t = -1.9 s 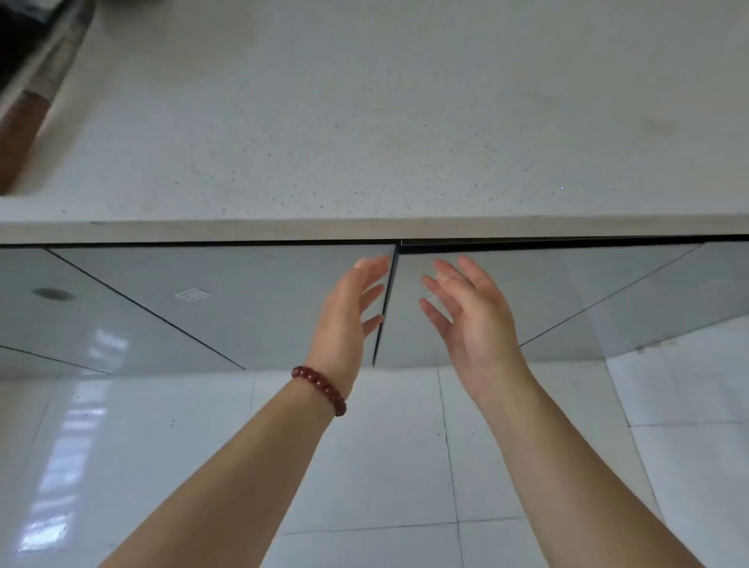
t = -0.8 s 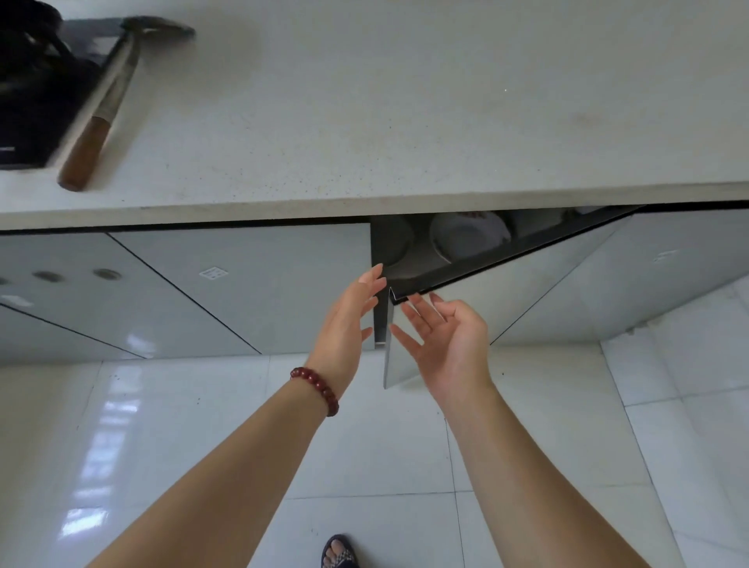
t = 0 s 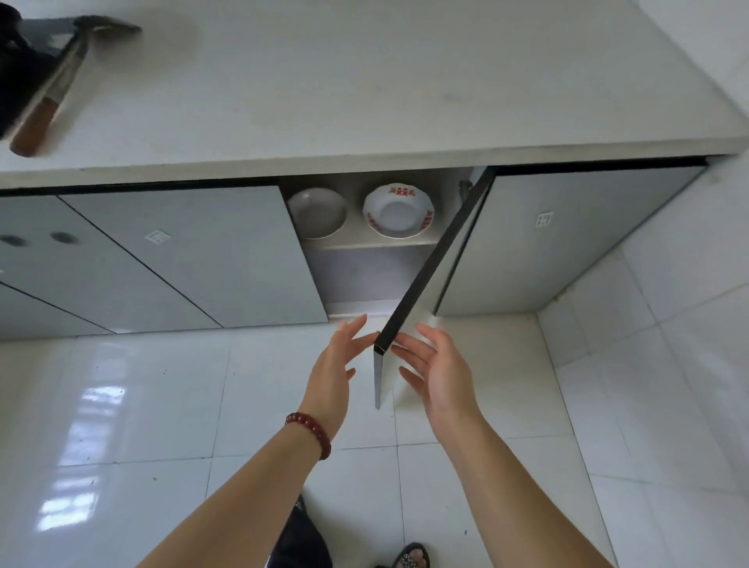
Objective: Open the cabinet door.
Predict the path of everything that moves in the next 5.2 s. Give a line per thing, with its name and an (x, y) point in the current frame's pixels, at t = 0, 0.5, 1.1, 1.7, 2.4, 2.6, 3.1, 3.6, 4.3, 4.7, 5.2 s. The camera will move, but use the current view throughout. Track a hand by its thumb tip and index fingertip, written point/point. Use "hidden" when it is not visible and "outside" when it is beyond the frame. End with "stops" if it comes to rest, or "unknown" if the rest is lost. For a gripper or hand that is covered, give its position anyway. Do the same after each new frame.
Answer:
grey cabinet door with black frame: (431, 287) (471, 304) (486, 311) (496, 317) stops
grey cabinet door with black frame: (217, 258) (217, 258) (217, 258) (217, 258) (217, 258) (217, 258) (217, 258) (219, 263) (210, 280) (180, 292) (143, 313)
left hand: (342, 321)/(371, 312) (478, 365)/(493, 351) (517, 354)/(544, 351) (425, 307)/(447, 300) (200, 203)/(237, 196) (204, 197)/(235, 189) (229, 192)/(249, 186) (205, 218)/(229, 209) (122, 310)/(160, 295) (33, 365)/(80, 342) outside
right hand: (432, 327)/(410, 320) (553, 381)/(525, 370) (646, 408)/(616, 386) (513, 342)/(495, 325) (286, 215)/(275, 208) (279, 202)/(275, 192) (287, 199)/(288, 185) (289, 231)/(286, 203) (239, 314)/(243, 283) (170, 391)/(157, 356) (61, 440)/(45, 405)

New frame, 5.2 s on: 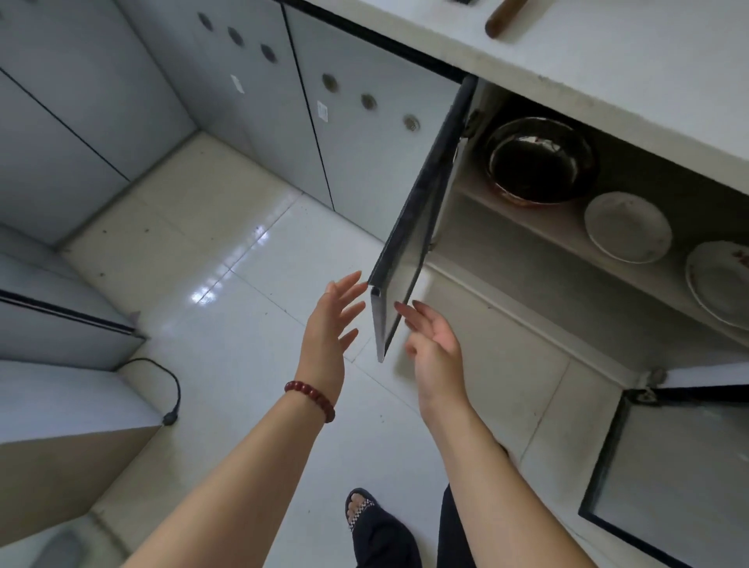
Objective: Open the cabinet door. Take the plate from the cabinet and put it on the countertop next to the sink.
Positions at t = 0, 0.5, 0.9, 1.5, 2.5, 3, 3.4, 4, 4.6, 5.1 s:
grey cabinet door with black frame: (415, 228) (401, 229) (383, 224) stops
white plate with pale pink flowers: (627, 227) (627, 227) (627, 227) (627, 227) (627, 227) (627, 227) (629, 231) (619, 236) (611, 250) (604, 250)
left hand: (333, 281)/(365, 272) (290, 276)/(322, 262) (312, 279)/(341, 266) (437, 255)/(463, 249) (618, 219)/(629, 222) (593, 215)/(599, 213) (601, 208)/(609, 208) (592, 209)/(600, 215) (589, 206)/(582, 211) (571, 190)/(580, 200)
right hand: (408, 346)/(407, 303) (378, 322)/(376, 281) (395, 325)/(394, 282) (496, 284)/(512, 261) (651, 252)/(663, 246) (650, 254)/(659, 248) (676, 262)/(680, 252) (673, 262)/(673, 252) (676, 262)/(675, 255) (688, 247)/(683, 239)

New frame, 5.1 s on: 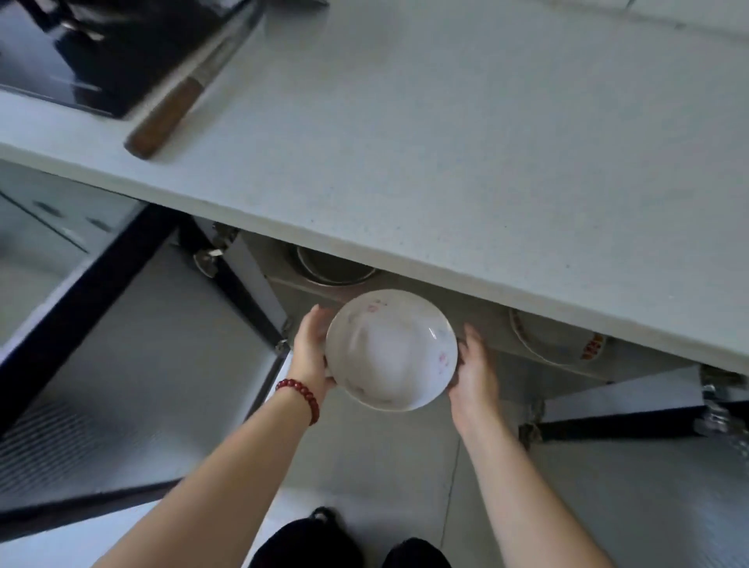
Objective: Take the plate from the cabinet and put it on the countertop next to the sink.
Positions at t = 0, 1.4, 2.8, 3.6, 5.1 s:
white plate with pale pink flowers: (391, 350) hidden hidden hidden outside

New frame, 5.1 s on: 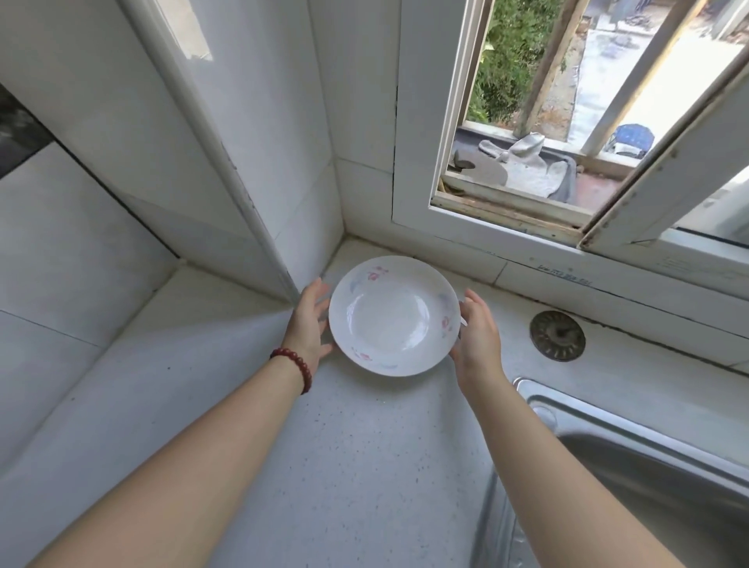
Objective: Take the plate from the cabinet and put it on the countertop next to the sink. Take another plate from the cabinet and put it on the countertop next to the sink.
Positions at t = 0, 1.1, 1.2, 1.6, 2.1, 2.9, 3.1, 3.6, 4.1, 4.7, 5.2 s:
left hand: (321, 279)/(334, 282) outside unknown
right hand: (459, 305)/(460, 288) outside unknown

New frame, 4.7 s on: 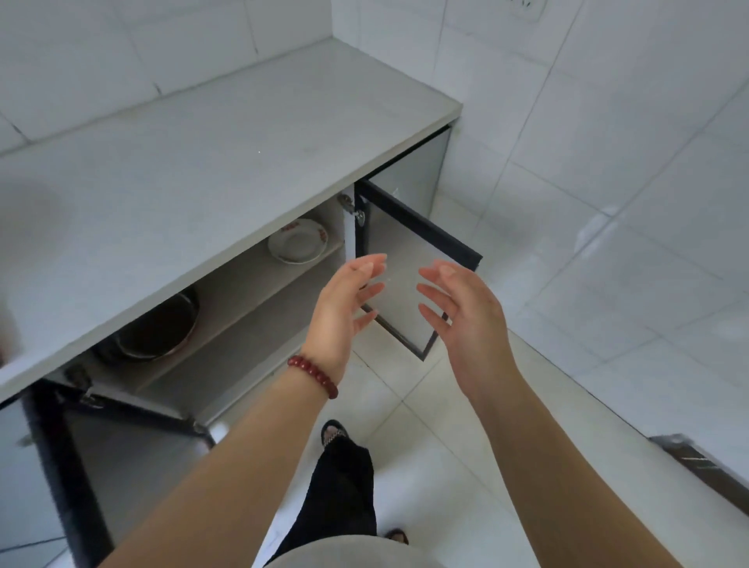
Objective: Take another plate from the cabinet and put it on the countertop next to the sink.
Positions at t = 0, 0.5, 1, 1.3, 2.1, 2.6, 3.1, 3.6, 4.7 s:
scalloped white plate with red pattern: (297, 240) (297, 240) (297, 240) (297, 240) (297, 240) (297, 240) (300, 244) (304, 250) (305, 256)
left hand: (374, 264)/(395, 257) (334, 154)/(347, 150) (329, 207)/(339, 196) (316, 236)/(324, 229) (286, 259)/(296, 252) (278, 257)/(289, 251) (272, 256)/(283, 250) (275, 262)/(284, 258) (273, 258)/(280, 256)
right hand: (441, 270)/(430, 261) (381, 166)/(372, 161) (362, 200)/(355, 197) (348, 227)/(342, 224) (331, 250)/(327, 247) (325, 248)/(324, 242) (331, 242)/(326, 239) (339, 245)/(337, 244) (337, 238)/(334, 237)

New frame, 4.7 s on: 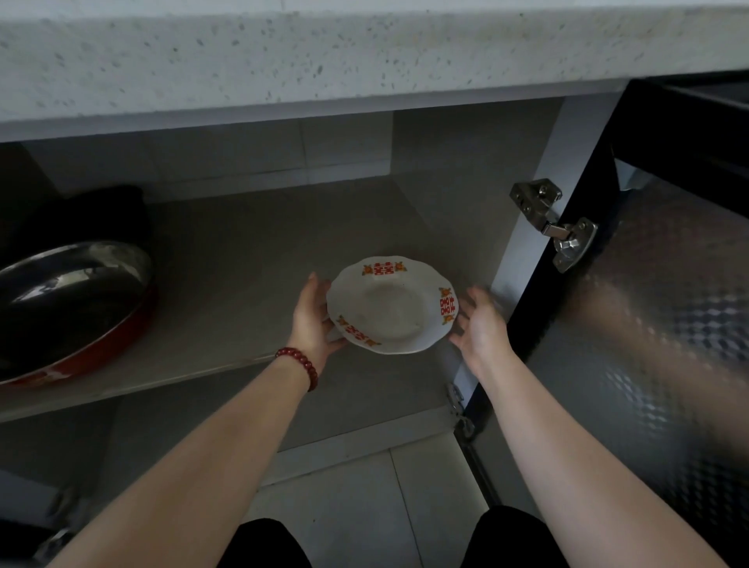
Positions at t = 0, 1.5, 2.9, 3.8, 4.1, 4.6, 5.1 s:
left hand: (314, 274)/(338, 279) (284, 241)/(320, 266) unknown
right hand: (472, 288)/(466, 287) (512, 260)/(482, 273) unknown

